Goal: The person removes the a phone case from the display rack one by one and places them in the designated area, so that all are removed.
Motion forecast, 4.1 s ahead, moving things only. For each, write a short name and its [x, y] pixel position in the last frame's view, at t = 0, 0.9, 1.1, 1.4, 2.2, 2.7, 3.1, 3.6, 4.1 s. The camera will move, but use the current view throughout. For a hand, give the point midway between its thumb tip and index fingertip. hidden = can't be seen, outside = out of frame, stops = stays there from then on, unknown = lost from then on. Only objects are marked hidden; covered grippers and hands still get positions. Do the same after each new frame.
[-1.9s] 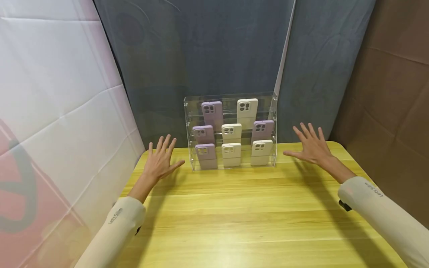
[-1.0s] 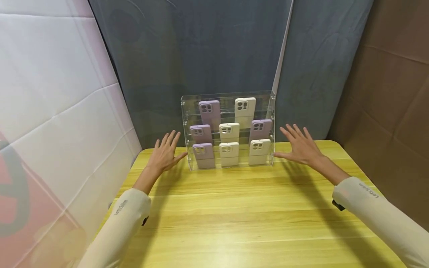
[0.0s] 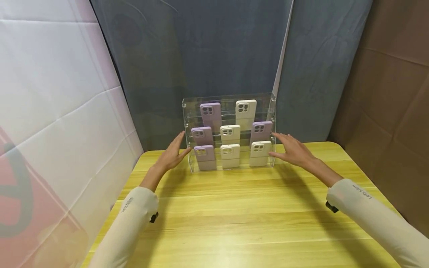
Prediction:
cream phone case: [260, 154] [260, 154] [260, 154] [260, 154] [259, 151] [258, 144] [255, 140] [251, 145] [240, 151]
right hand: [261, 143] [258, 144] [257, 144] [257, 144] [257, 140] [256, 132] [253, 128] [249, 129] [238, 133]

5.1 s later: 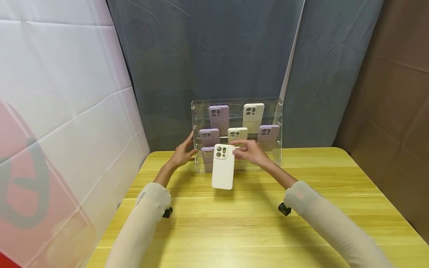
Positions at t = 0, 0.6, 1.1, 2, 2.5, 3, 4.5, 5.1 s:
cream phone case: [223, 167] [209, 178] [200, 184] [190, 195] [188, 199] stops
right hand: [222, 148] [208, 159] [198, 165] [190, 176] [188, 180] [189, 181] [212, 158] [229, 150]

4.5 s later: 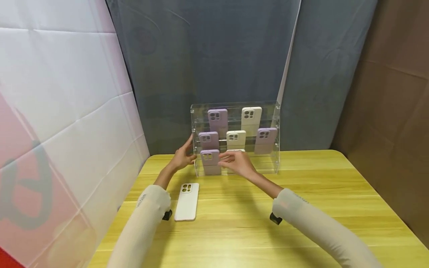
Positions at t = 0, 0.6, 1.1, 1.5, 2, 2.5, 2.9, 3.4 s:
cream phone case: [235, 160] [235, 160] [235, 160] [235, 160] [235, 161] [234, 158] [233, 153] [230, 149]
right hand: [211, 160] [228, 152] [238, 148] [237, 150] [233, 151] [232, 148] [231, 143] [229, 137]

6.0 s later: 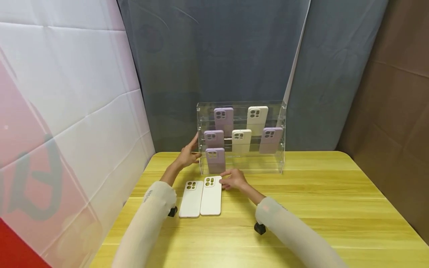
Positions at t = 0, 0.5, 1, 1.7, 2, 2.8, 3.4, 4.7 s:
purple phone case: [216, 160] [216, 160] [216, 160] [216, 160] [216, 160] [216, 160] [217, 161] [225, 147]
right hand: [210, 178] [210, 181] [211, 179] [218, 168] [220, 160] [212, 149] [210, 149] [218, 135]

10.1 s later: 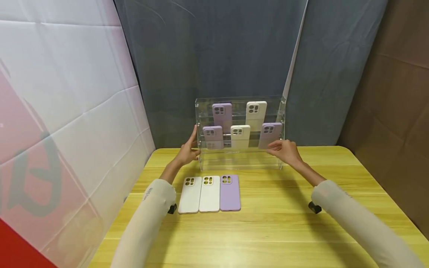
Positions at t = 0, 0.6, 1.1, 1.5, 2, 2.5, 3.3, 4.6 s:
purple phone case: [270, 136] [270, 136] [270, 136] [270, 135] [270, 134] [270, 129] [270, 123] [259, 155]
right hand: [258, 149] [271, 136] [271, 130] [270, 126] [269, 125] [269, 119] [271, 112] [257, 138]

